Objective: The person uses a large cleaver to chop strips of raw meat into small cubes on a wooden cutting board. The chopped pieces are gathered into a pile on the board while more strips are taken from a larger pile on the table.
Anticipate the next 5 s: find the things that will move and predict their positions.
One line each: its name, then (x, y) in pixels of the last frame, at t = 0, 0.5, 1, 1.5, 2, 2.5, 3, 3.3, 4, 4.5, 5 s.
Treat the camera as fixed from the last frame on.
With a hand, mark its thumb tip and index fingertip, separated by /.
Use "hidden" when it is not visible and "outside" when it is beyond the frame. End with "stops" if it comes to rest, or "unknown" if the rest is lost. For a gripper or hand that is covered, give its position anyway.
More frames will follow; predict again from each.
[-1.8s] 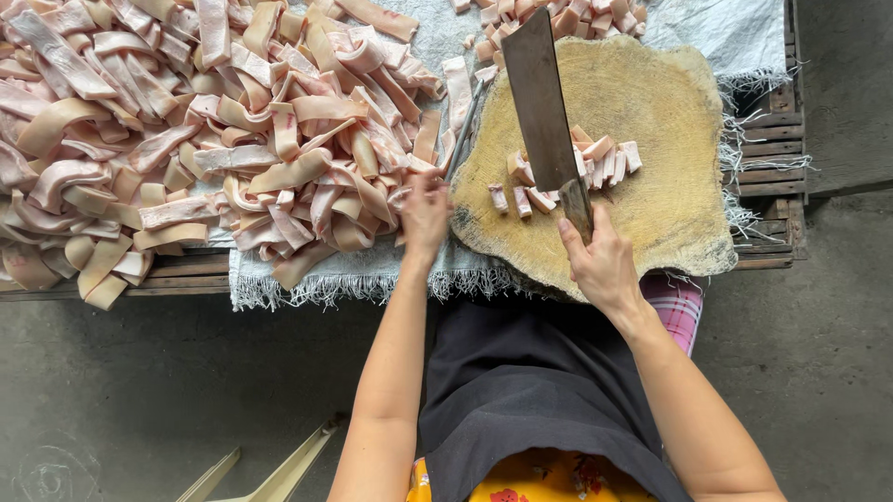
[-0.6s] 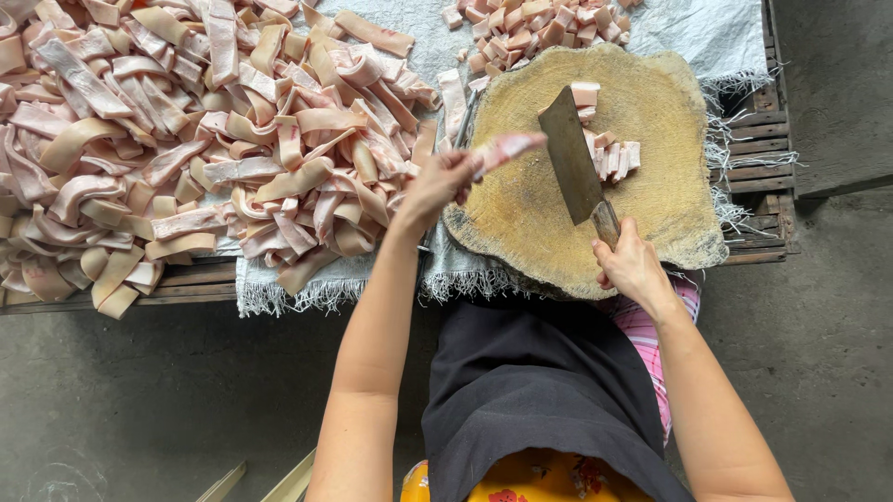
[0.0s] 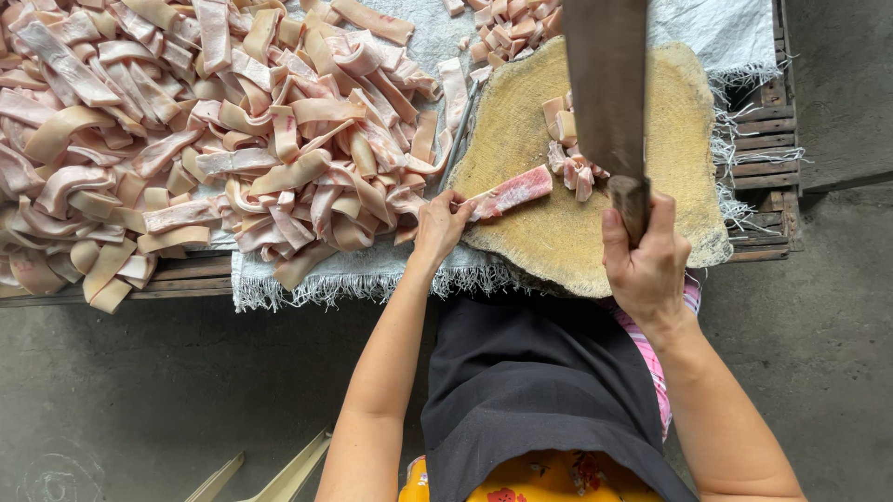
large steel cleaver: (608, 91) (554, 116) (532, 151) (520, 159) (517, 166) (543, 98) (620, 104) (671, 137) outside (589, 95) (572, 129)
wide pale meat strip: (453, 89) (453, 89) (453, 89) (453, 89) (453, 89) (453, 89) (453, 89) (453, 89) (453, 89) (461, 100) (449, 108)
bunch of chopped meat cubes: (572, 151) (572, 151) (572, 151) (572, 151) (572, 151) (572, 151) (572, 151) (600, 101) outside hidden hidden
left hand: (469, 203)/(462, 203) (470, 206)/(465, 205) (473, 207)/(468, 207) (479, 206)/(473, 205) (493, 198)/(488, 198) (490, 199)/(486, 192) (488, 199)/(486, 192) (581, 220)/(547, 172) (504, 9)/outside (467, 111)/(448, 113) (459, 118)/(456, 124)
right hand: (608, 215)/(622, 214) (588, 219)/(599, 217) (561, 232)/(573, 230) (552, 237)/(565, 233) (546, 244)/(565, 235) (552, 229)/(565, 219) (616, 212)/(620, 218) (650, 220)/(667, 221) (549, 54)/(556, 59) (593, 188)/(608, 181) (573, 214)/(593, 206)

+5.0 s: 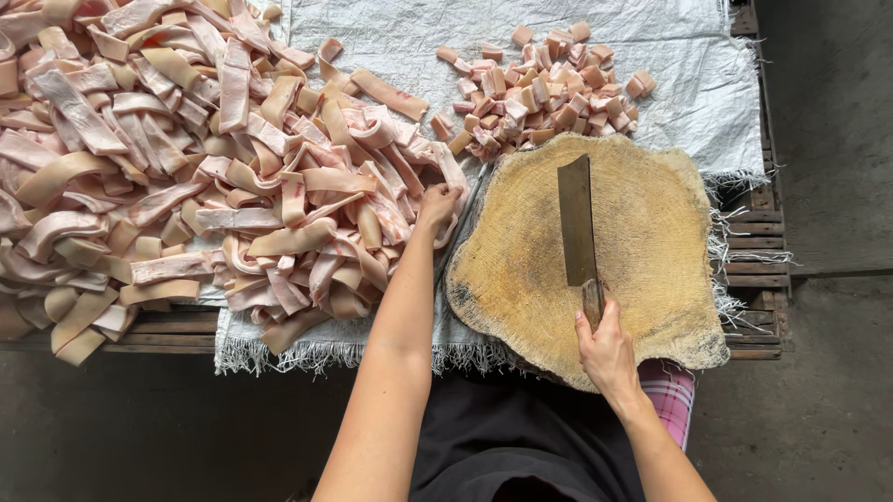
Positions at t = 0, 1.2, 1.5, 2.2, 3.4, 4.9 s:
large steel cleaver: (578, 226) (584, 217) (584, 210) (584, 236) (621, 204) (553, 224)
wide pale meat strip: (449, 174) (519, 242) (519, 242) (519, 242) (517, 274) (511, 265)
left hand: (460, 189)/(456, 192) (491, 126)/(498, 122) (474, 143)/(494, 128) (468, 257)/(466, 252) (493, 284)/(479, 276) (492, 265)/(481, 252)
right hand: (579, 313)/(597, 302) (584, 301)/(604, 289) (584, 293)/(605, 283) (593, 321)/(605, 310) (616, 333)/(630, 315) (582, 321)/(595, 302)

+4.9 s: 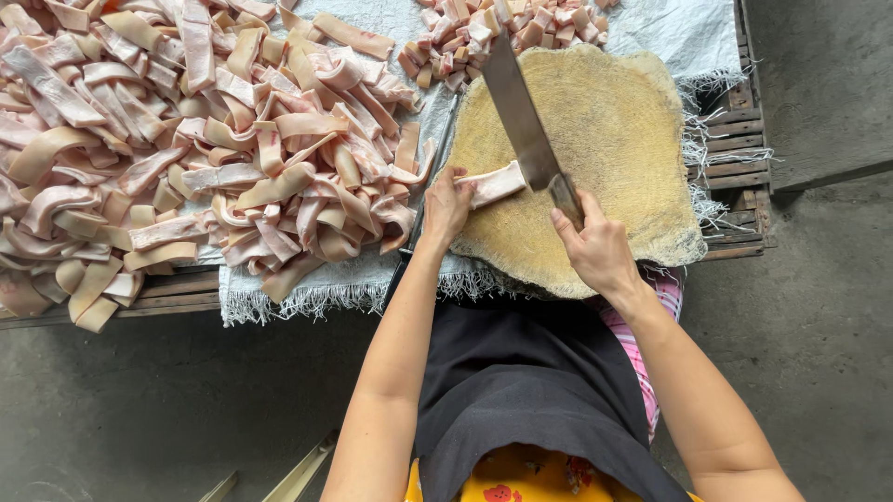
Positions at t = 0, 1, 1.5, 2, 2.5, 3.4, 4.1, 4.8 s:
large steel cleaver: (520, 119) (500, 151) (511, 114) (516, 149) (523, 139) (552, 101) (546, 149) (501, 163)
wide pale meat strip: (493, 184) (499, 188) (502, 192) (502, 195) (504, 193) (500, 201) (505, 209) (501, 209)
left hand: (472, 183)/(462, 173) (478, 187)/(469, 184) (484, 186)/(478, 182) (490, 191)/(491, 183) (493, 190)/(491, 180) (459, 186)/(454, 176) (497, 207)/(503, 190) (483, 195)/(472, 179)
right hand: (554, 212)/(569, 197) (532, 230)/(545, 226) (538, 219)/(556, 211) (538, 229)/(555, 230) (542, 226)/(557, 228) (547, 229)/(567, 223) (563, 231)/(570, 230) (525, 235)/(545, 227)

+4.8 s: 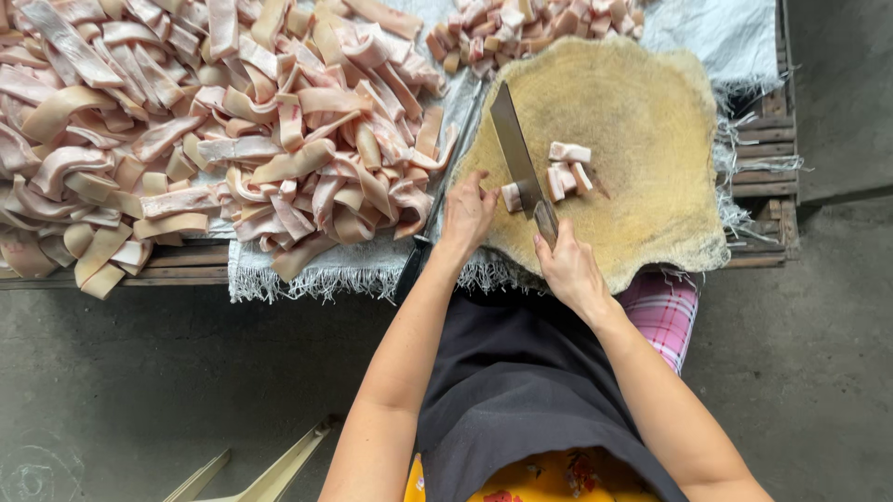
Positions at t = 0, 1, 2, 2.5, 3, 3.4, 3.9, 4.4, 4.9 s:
large steel cleaver: (516, 151) (490, 144) (565, 147) (551, 102) (532, 127) (508, 147) (522, 118) (584, 71) (539, 122)
narrow pale meat strip: (442, 156) (442, 156) (514, 179) (495, 193) (483, 195) (488, 191) (508, 184) (511, 184) (484, 192)
left hand: (495, 183)/(484, 165) (400, 155)/(399, 136) (478, 174)/(470, 159) (456, 197)/(451, 194) (455, 197)/(451, 193) (466, 187)/(463, 182) (489, 183)/(487, 181) (489, 180)/(483, 165) (479, 200)/(479, 179)
right hand: (536, 226)/(556, 219) (531, 238)/(542, 232) (578, 230)/(595, 230) (573, 218)/(589, 209) (557, 211)/(568, 212) (534, 222)/(552, 221) (545, 221)/(564, 214) (571, 213)/(587, 209) (554, 216)/(559, 214)

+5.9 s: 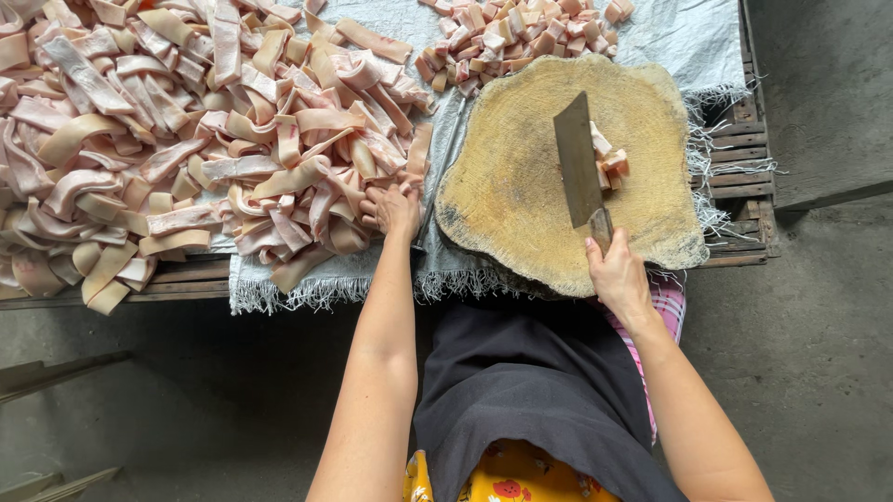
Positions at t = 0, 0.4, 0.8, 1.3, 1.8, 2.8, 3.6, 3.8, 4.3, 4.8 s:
large steel cleaver: (578, 165) (579, 161) (591, 156) (564, 115) (526, 132) (461, 172) (613, 167) (610, 166) (584, 94) (535, 154)
long curved pink meat strip: (402, 198) (395, 161) (467, 173) (502, 180) (512, 193) (528, 191) (548, 200) (529, 199) (499, 199) (488, 200)
flat pink meat strip: hidden hidden hidden hidden (528, 230) (458, 236) (430, 185) stops
left hand: (410, 192)/(402, 195) (380, 151)/(387, 156) (474, 150)/(476, 163) (471, 186)/(459, 168) (508, 197)/(486, 180) (451, 220)/(426, 203) (517, 197)/(506, 185) (490, 204)/(479, 197) (463, 209)/(457, 204) (453, 211)/(447, 204)
right hand: (589, 239)/(609, 242) (589, 239)/(612, 237) (592, 234)/(612, 239) (584, 207)/(598, 202) (550, 203)/(565, 199) (510, 239)/(526, 226) (616, 248)/(632, 247) (615, 247)/(629, 247) (589, 222)/(607, 219) (567, 227)/(572, 229)

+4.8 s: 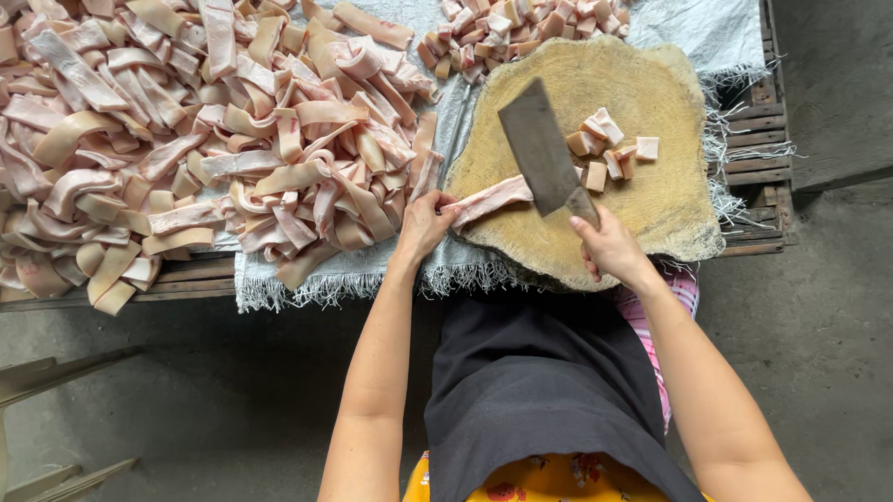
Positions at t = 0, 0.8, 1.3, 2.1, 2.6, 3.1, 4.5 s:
large steel cleaver: (540, 149) (520, 156) (577, 82) (528, 159) (534, 109) (544, 92) (527, 164)
long curved pink meat strip: (491, 199) (503, 198) (511, 191) (514, 193) (524, 189) (516, 194) hidden
left hand: (456, 209)/(449, 201) (475, 200)/(472, 195) (488, 195)/(483, 191) (496, 189)/(492, 184) (496, 186)/(493, 179) (506, 191)/(502, 183) (432, 209)/(419, 203)
right hand: (574, 225)/(578, 226) (551, 231)/(572, 222) (584, 210)/(596, 205) (555, 234)/(575, 232) (559, 227)/(579, 217) (574, 219)/(589, 209) (564, 239)/(578, 239)

